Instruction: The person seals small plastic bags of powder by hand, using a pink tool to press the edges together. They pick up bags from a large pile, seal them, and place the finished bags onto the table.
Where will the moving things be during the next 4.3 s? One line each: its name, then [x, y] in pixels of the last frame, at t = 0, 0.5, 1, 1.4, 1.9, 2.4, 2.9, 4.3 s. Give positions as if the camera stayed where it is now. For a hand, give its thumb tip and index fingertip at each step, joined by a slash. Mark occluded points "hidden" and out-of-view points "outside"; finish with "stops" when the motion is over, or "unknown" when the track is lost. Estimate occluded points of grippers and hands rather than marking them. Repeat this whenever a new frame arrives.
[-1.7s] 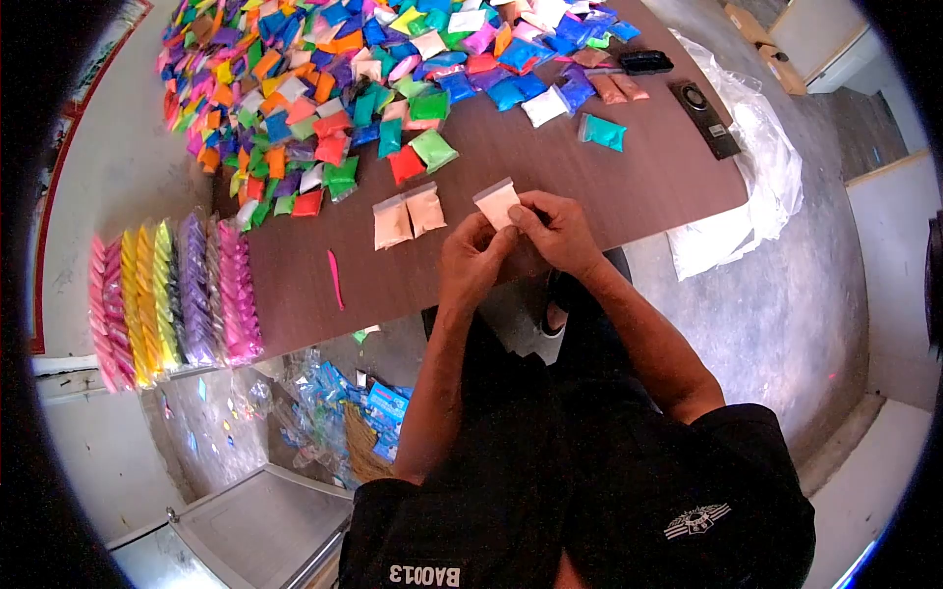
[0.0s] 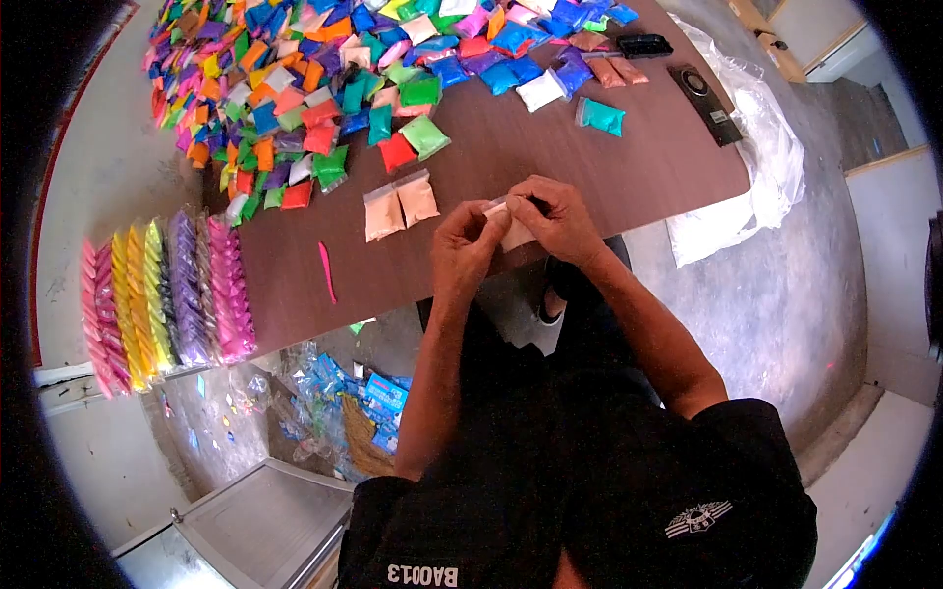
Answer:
small bag of peach powder: [510, 225] [511, 227] [509, 218] [508, 210] [505, 187] [520, 178] [521, 180] [518, 214]
left hand: [503, 214]/[503, 211] [495, 213]/[500, 212] [497, 209]/[501, 208] [513, 216]/[509, 215] [514, 208]/[499, 193] [511, 198]/[506, 185] [502, 192]/[508, 199] [510, 205]/[510, 201]
right hand: [514, 200]/[512, 200] [514, 202]/[514, 201] [519, 193]/[517, 192] [522, 189]/[518, 187] [517, 200]/[527, 182] [544, 184]/[539, 172] [552, 183]/[545, 177] [525, 189]/[520, 191]

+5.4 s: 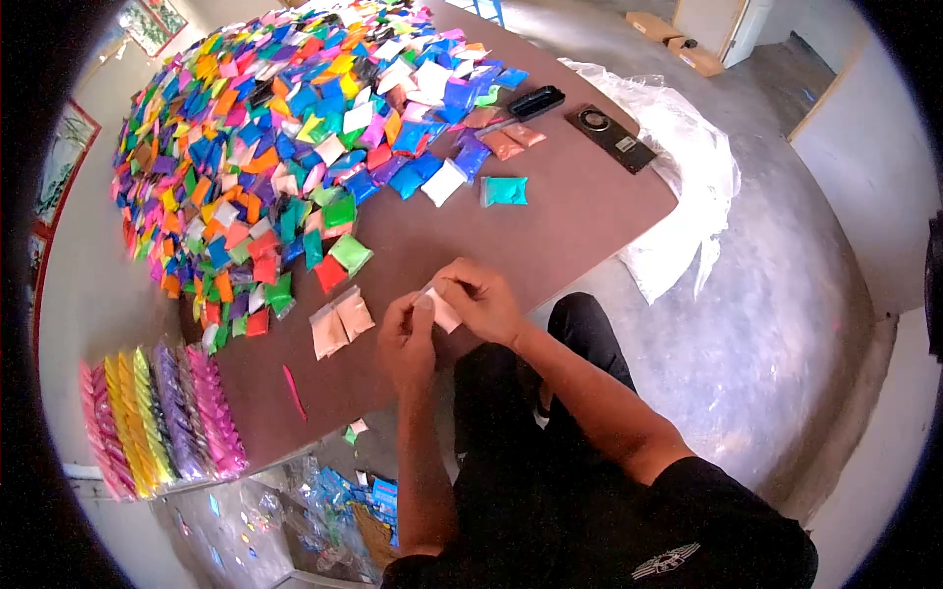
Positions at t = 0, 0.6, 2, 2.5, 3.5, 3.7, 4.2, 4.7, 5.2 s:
small bag of peach powder: [442, 308] [443, 299] [429, 280] [429, 287] [442, 307] [447, 305] [451, 311] [443, 296] [430, 304]
left hand: [420, 299]/[424, 298] [422, 302]/[429, 302] [438, 306]/[431, 289] [424, 304]/[424, 295] [421, 305]/[425, 301] [417, 300]/[422, 296] [421, 302]/[424, 300] [384, 354]/[368, 342] [289, 401]/[286, 401]

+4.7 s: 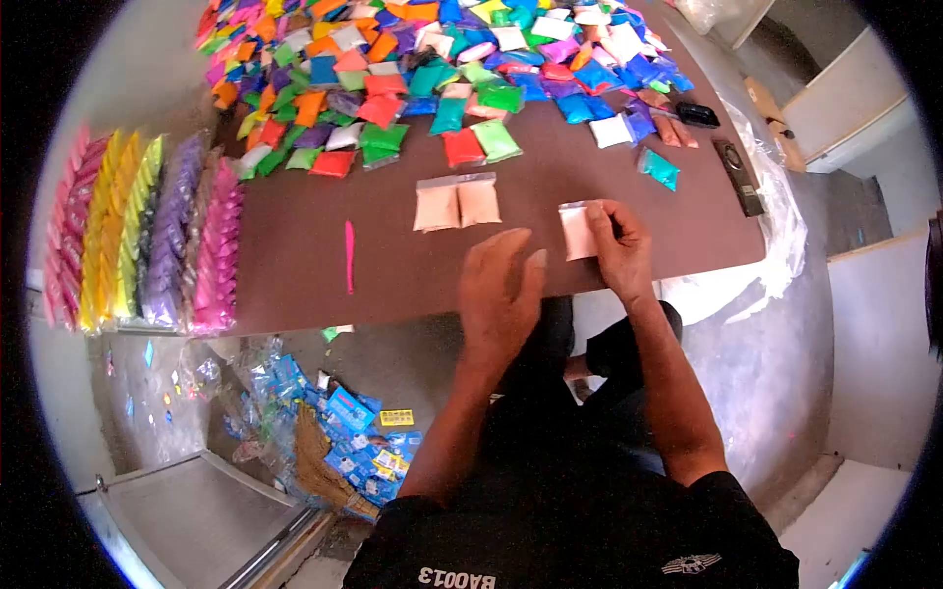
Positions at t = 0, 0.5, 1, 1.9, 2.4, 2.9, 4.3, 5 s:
pink plastic tool: [349, 255] [346, 256] [402, 284] [538, 301] [530, 254] [555, 254] [570, 241] [556, 241]
left hand: [538, 256]/[524, 235] [345, 266]/[339, 265] [401, 302]/[398, 294] [530, 319]/[531, 306] [540, 267]/[537, 259] [569, 253]/[557, 249] [587, 239]/[572, 239] [573, 234]/[557, 235]
right hand: [591, 211]/[586, 206] [602, 215]/[608, 200] [595, 288]/[598, 280] [542, 305]/[520, 324] [595, 291]/[596, 286] [595, 277]/[593, 257] [596, 280]/[599, 264] [594, 274]/[602, 264]

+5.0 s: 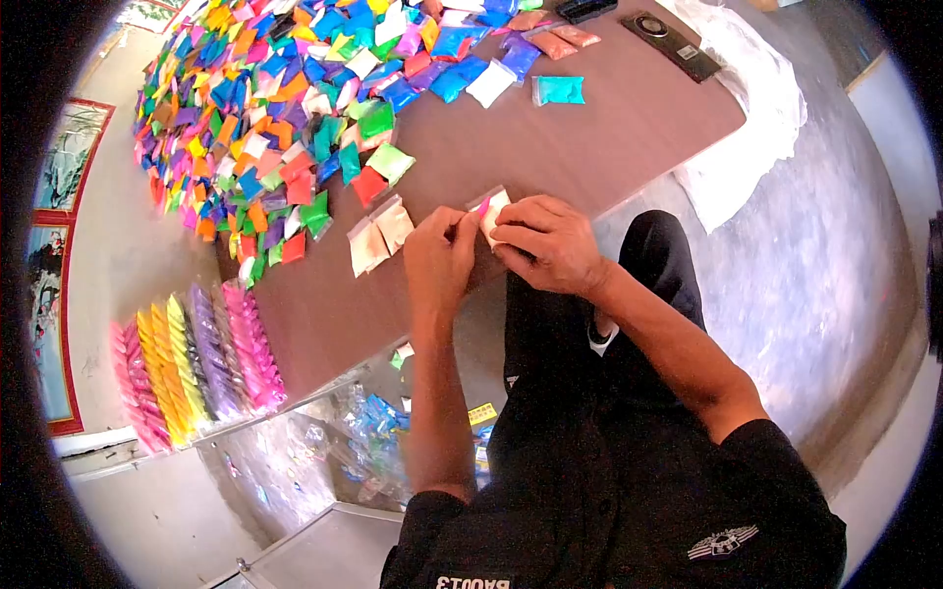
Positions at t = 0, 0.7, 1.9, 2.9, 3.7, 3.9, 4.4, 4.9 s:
pink plastic tool: [473, 225] [464, 217] [459, 241] [477, 252] [457, 249] [459, 239] [461, 217] [480, 214]
left hand: [473, 216]/[463, 223] [464, 209]/[456, 221] [459, 231]/[452, 244] [481, 246]/[474, 254] [459, 243]/[455, 254] [463, 232]/[457, 241] [464, 207]/[450, 221] [482, 212]/[470, 226]
right hand: [503, 247]/[502, 235] [504, 245]/[502, 235] [512, 236]/[515, 216] stops

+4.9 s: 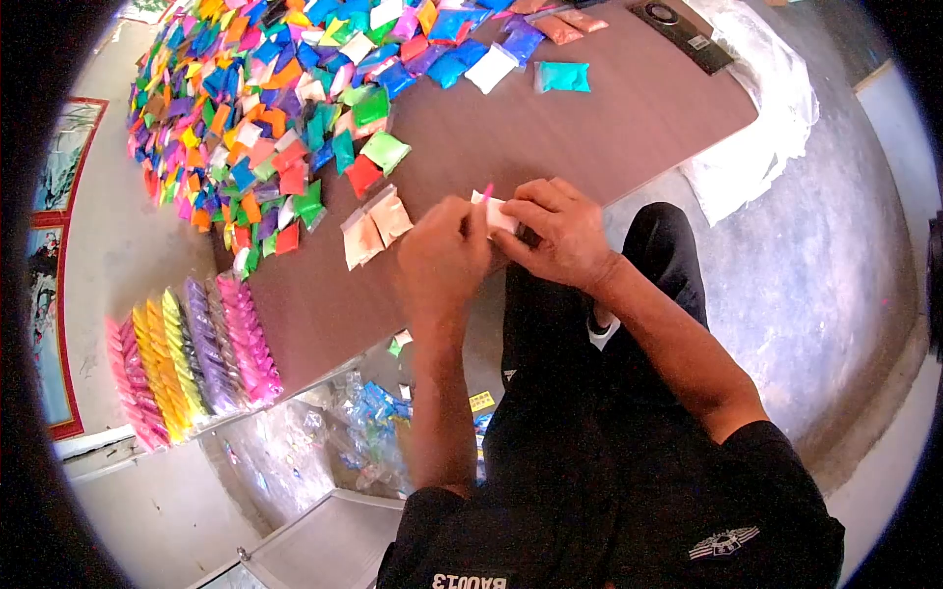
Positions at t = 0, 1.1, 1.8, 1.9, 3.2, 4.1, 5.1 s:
small bag of peach powder: [497, 214] [499, 217] [489, 216] [488, 217] [483, 213] [369, 220] [368, 218]
pink plastic tool: [477, 208] [464, 202] [472, 231] [453, 234] [328, 303] stops
left hand: [479, 205]/[467, 219] [470, 194]/[454, 209] [475, 226]/[465, 237] [455, 228]/[447, 237] [324, 300]/[326, 304] stops
right hand: [503, 234]/[509, 209] [508, 231]/[513, 211] [505, 228]/[511, 213] [506, 230]/[510, 213] [482, 220]/[481, 180] [385, 237]/[366, 224] [332, 146]/[323, 140]

